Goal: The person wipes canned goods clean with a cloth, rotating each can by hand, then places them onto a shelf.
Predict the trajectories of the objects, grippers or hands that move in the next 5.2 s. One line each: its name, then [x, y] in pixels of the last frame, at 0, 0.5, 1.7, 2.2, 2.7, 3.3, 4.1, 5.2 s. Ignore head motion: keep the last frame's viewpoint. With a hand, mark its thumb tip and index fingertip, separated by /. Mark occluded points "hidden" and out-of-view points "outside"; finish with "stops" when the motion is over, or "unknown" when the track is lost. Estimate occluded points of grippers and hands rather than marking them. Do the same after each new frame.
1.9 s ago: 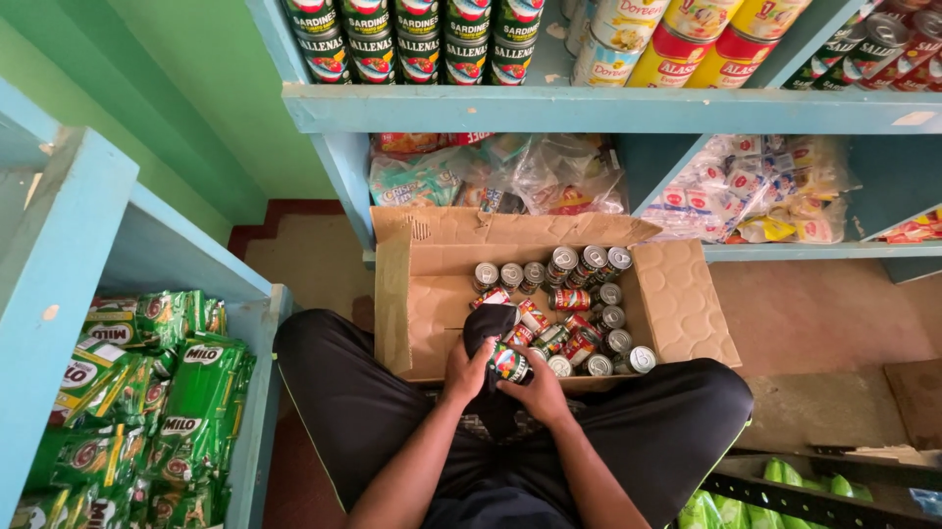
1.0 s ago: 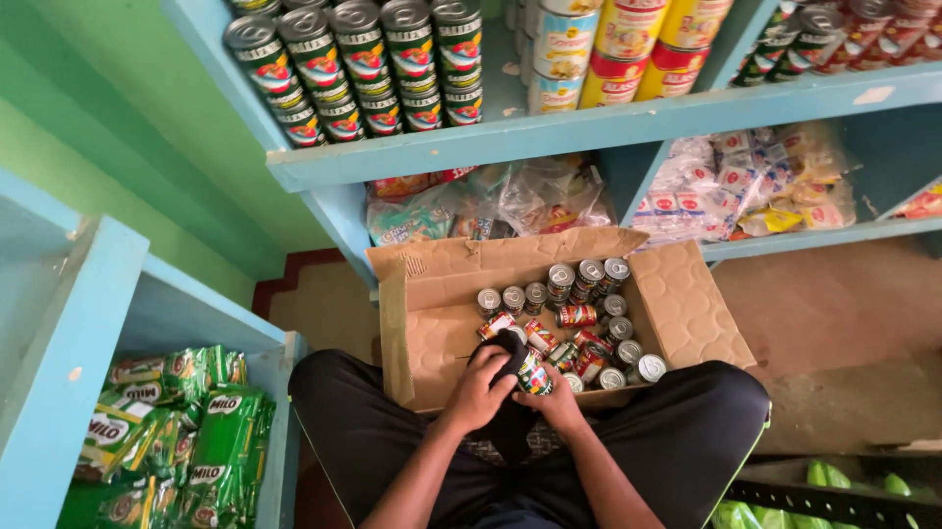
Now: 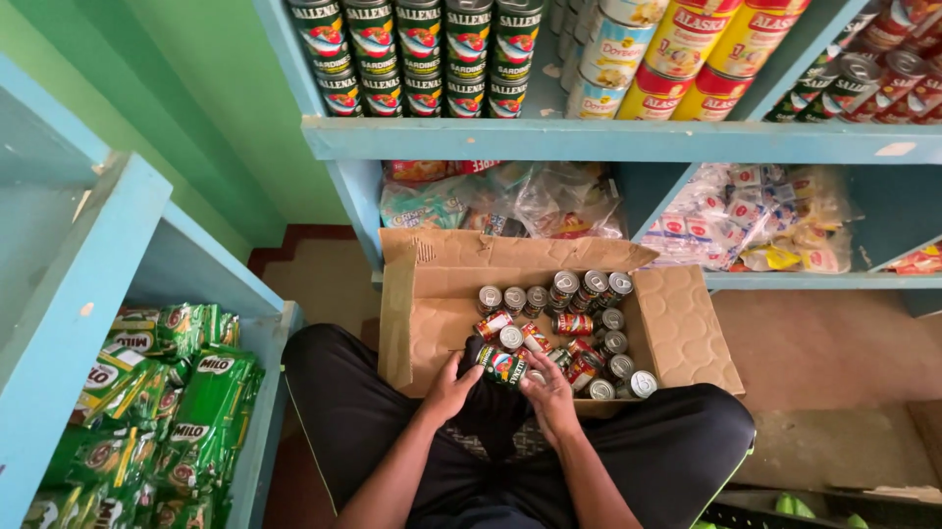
green sardine can: [502, 366] [501, 369] [499, 382] [502, 396] [512, 392] [525, 387] hidden [499, 396]
left hand: [479, 366]/[477, 354] [481, 366]/[476, 355] [482, 370]/[481, 359] [487, 379]/[485, 362] [525, 414]/[516, 395] [511, 389]/[513, 369] [523, 405]/[527, 385] [484, 375]/[469, 362]
right hand: [525, 379]/[531, 351] [525, 375]/[520, 352] [509, 402]/[504, 367] [507, 394]/[503, 364] [540, 366]/[534, 359] [543, 365]/[535, 361] [537, 372]/[516, 368] [491, 410]/[491, 376]

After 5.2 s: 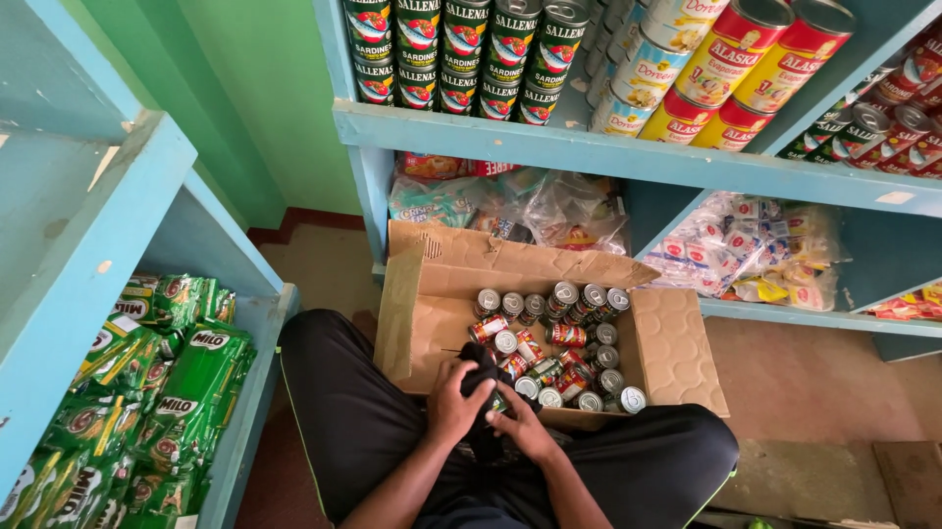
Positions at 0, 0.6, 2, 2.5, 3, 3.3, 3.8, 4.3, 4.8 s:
black cloth: [480, 382] [472, 400] [480, 397] [472, 400] [474, 398] [479, 396] [473, 398] stops
left hand: [486, 378]/[471, 364] [473, 372]/[457, 363] [500, 398]/[469, 367] [477, 376]/[459, 365] [483, 375]/[462, 365] [495, 389]/[468, 367] [482, 377]/[464, 367] [483, 375]/[459, 361] [477, 370]/[458, 364]
right hand: [488, 414]/[490, 381] [499, 402]/[505, 368] [510, 394]/[504, 373] [504, 401]/[502, 377] [500, 407]/[499, 380] [501, 404]/[508, 381] [507, 397]/[508, 374] [502, 396]/[491, 391] [502, 402]/[504, 369]

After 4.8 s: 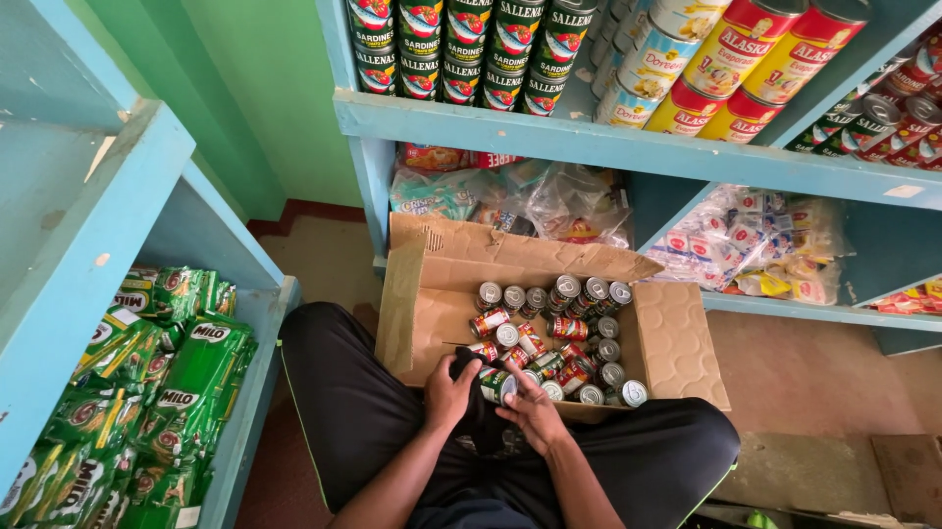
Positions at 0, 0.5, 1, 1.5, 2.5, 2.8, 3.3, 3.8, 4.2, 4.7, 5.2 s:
green sardine can: [497, 385] [501, 394] [504, 377] [499, 384] [503, 397] [500, 399] [503, 395] [519, 380] [519, 382] stops
black cloth: [473, 394] [480, 394] [485, 394] [476, 399] [488, 388] [487, 391] [485, 396] [490, 393] [506, 378] [515, 404] [493, 393]
left hand: [481, 363]/[462, 357] [493, 375]/[468, 358] [491, 376]/[470, 355] [471, 361]/[467, 355] [482, 364]/[483, 365] [479, 362]/[478, 362] [484, 364]/[475, 366] [481, 355]/[475, 357] [532, 403]/[532, 373] [527, 383]/[529, 360] [495, 354]/[487, 336]
right hand: [505, 396]/[507, 363] [505, 397]/[504, 364] [514, 385]/[515, 363] [521, 379]/[515, 357] [509, 389]/[506, 382] [509, 391]/[511, 385] [514, 385]/[502, 367] [509, 390]/[522, 363] [529, 382]/[523, 368] [532, 378]/[533, 361] [505, 404]/[510, 365]

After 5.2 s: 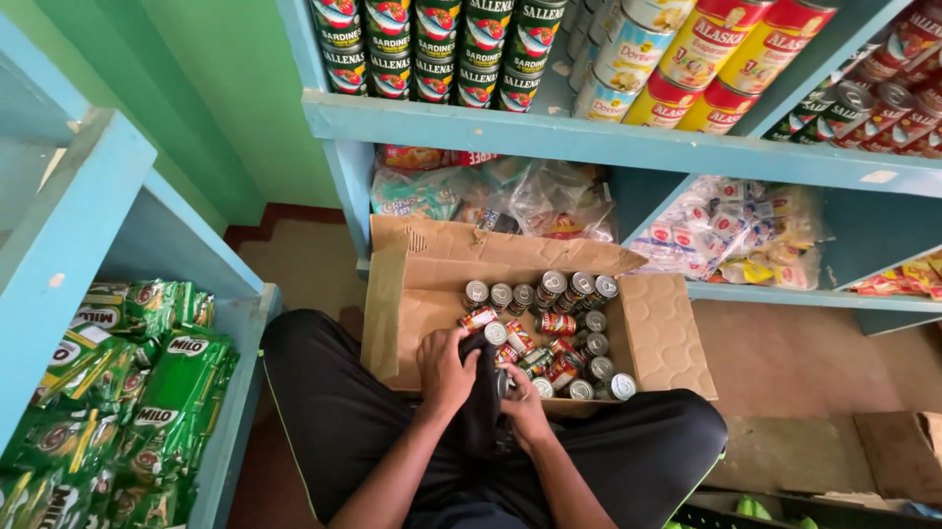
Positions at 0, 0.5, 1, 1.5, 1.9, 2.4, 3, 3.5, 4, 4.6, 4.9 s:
green sardine can: [503, 385] [492, 388] [492, 380] [488, 388] [490, 386] [487, 392] [495, 391] [485, 389] [486, 396] [498, 383] [488, 388]
left hand: [478, 352]/[469, 334] [475, 361]/[467, 345] [471, 361]/[464, 349] [467, 357]/[457, 351] [466, 358]/[454, 349] [469, 356]/[454, 346] [481, 370]/[464, 344] [463, 356]/[451, 343] [479, 368]/[467, 350] [488, 381]/[464, 349] [472, 364]/[451, 348]
right hand: [492, 401]/[496, 362] [487, 405]/[491, 364] [502, 377]/[494, 370] [490, 398]/[490, 367] [495, 384]/[478, 386] [487, 395]/[487, 367] [490, 394]/[490, 366] [486, 387]/[477, 394] [481, 399]/[476, 385] [493, 386]/[484, 371] [482, 404]/[484, 364]

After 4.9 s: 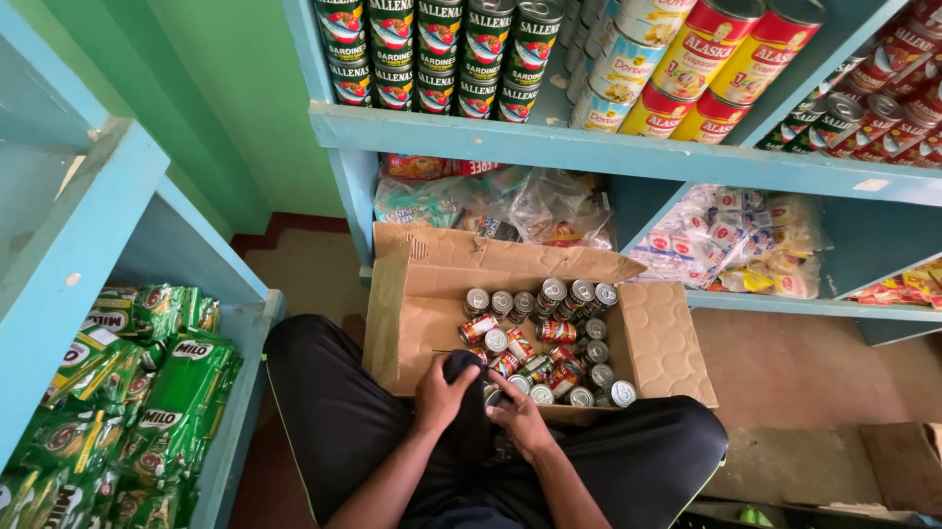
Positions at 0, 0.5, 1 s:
left hand: [478, 371]/[456, 355] [492, 391]/[469, 357] [467, 363]/[457, 354]
right hand: [487, 411]/[489, 372] [506, 387]/[506, 364] [505, 389]/[502, 366]

